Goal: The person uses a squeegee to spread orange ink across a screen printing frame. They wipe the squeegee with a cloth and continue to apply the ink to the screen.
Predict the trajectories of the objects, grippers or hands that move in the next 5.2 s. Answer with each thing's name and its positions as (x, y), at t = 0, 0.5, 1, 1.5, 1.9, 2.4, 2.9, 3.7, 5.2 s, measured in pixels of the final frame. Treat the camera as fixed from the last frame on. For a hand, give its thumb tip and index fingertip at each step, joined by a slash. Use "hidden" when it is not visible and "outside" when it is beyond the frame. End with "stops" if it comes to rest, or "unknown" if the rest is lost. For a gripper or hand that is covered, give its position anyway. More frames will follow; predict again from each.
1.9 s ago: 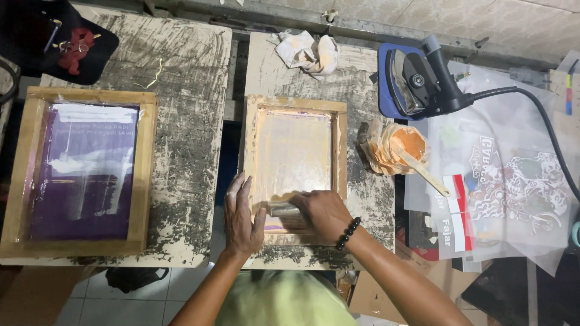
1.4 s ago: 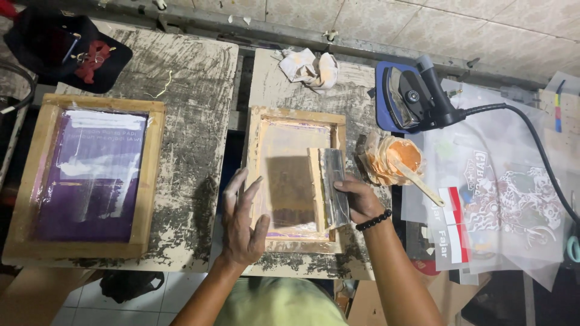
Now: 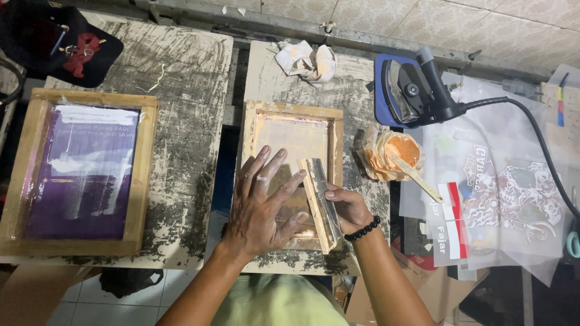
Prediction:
metal-handled squeegee: (321, 205) (317, 205) (316, 204) (319, 199) (323, 196) (333, 202) (330, 204) (344, 212) (338, 201)
left hand: (304, 216)/(306, 175) (304, 215)/(301, 182) (303, 217)/(298, 190) (282, 206)/(281, 195) (235, 178)/(257, 172) (263, 153)/(250, 134) (272, 134)/(260, 116) (298, 75)/(293, 61) (273, 80)/(264, 68)
right hand: (324, 197)/(317, 188) (324, 197)/(315, 188) (323, 195)/(313, 186) (325, 192)/(313, 182) (328, 192)/(315, 182) (336, 199)/(322, 188) (336, 199)/(321, 187) (351, 207)/(339, 194) (347, 200)/(334, 187)

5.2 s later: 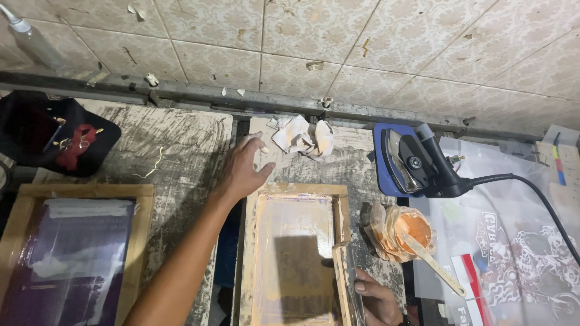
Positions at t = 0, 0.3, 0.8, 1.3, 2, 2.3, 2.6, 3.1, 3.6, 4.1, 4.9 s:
metal-handled squeegee: (348, 288) (345, 293) (307, 234) (302, 256) (302, 262) (298, 277) (303, 220) (299, 275) (301, 266) (296, 266) (299, 288)
left hand: (273, 166)/(264, 153) (267, 228)/(255, 228) (263, 311)/(255, 306) (256, 321)/(256, 314) (263, 315)/(248, 292) (261, 313)/(247, 290) (263, 314)/(249, 290) (264, 313)/(250, 290) (265, 313)/(250, 290) (264, 314)/(250, 291) (261, 316)/(249, 291)
right hand: (358, 288)/(342, 270) (352, 287)/(340, 267) (320, 235)/(314, 231) (314, 253)/(302, 247) (309, 262)/(299, 251) (305, 284)/(294, 268) (319, 220)/(306, 222) (302, 275)/(297, 267) (314, 265)/(300, 257) (308, 267)/(298, 260) (311, 281)/(297, 275)

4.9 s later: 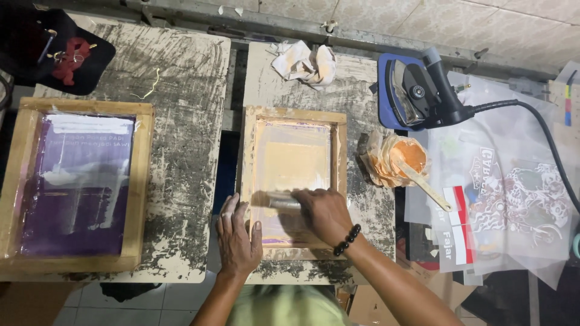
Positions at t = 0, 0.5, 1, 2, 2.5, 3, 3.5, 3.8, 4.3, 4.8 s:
metal-handled squeegee: (293, 201) (289, 155) (296, 166) (290, 133) (293, 178) (297, 163) (297, 139) (295, 177) (309, 188) (297, 191)
right hand: (304, 195)/(291, 189) (300, 151)/(291, 148) (305, 170)/(292, 162) (307, 132)/(298, 136) (298, 178)/(288, 169) (299, 174)/(293, 159) (308, 138)/(299, 134) (301, 175)/(292, 170) (313, 195)/(307, 177) (300, 200)/(292, 186)

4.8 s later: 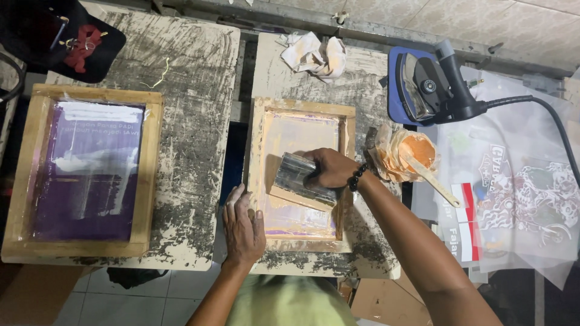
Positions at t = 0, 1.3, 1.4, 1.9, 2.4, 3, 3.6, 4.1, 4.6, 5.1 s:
metal-handled squeegee: (304, 182) (307, 127) (306, 132) (301, 169) (304, 145) (302, 168) (306, 157) (300, 175) (303, 147) (312, 183)
right hand: (307, 191)/(299, 177) (314, 134)/(306, 125) (318, 133)/(310, 130) (306, 181)/(300, 162) (309, 150)/(307, 150) (302, 176)/(297, 163) (315, 161)/(310, 154) (303, 175)/(299, 170) (309, 154)/(305, 149) (320, 190)/(316, 178)

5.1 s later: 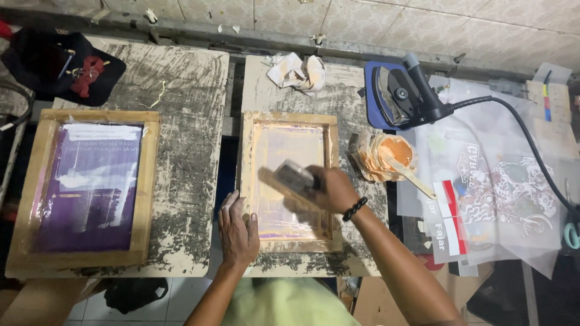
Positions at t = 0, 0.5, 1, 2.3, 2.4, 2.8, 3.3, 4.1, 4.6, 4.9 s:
metal-handled squeegee: (297, 183) (324, 180) stops
left hand: (251, 216)/(244, 200) (248, 224)/(230, 203) (239, 231)/(228, 214) (230, 232)/(230, 213) (227, 237)/(228, 212) (232, 241)/(232, 215) (230, 232)/(225, 207) (244, 234)/(234, 240) (239, 241)/(233, 236) (249, 238)/(242, 220)
right hand: (307, 192)/(303, 181) (322, 180)/(343, 170) (344, 209)/(339, 222) (339, 213)/(336, 209) (339, 220)/(337, 210) (343, 222)/(344, 209) (346, 220)/(351, 209) (346, 216)/(349, 207) stops

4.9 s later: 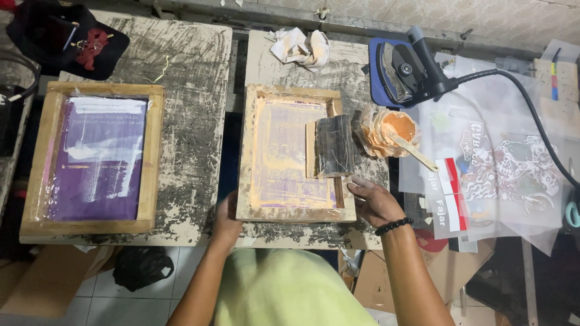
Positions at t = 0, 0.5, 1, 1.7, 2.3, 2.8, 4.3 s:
left hand: (253, 208)/(246, 191) (244, 208)/(252, 189) (238, 198)/(240, 194) (248, 188)/(244, 201) (249, 192)/(244, 201) (248, 190)/(243, 201) (247, 200)/(246, 202)
right hand: (351, 186)/(352, 179) (355, 182)/(355, 175) (351, 185)/(352, 179) (351, 188)/(349, 187) (351, 184)/(350, 185) (354, 186)/(351, 184) (352, 199)/(355, 181)

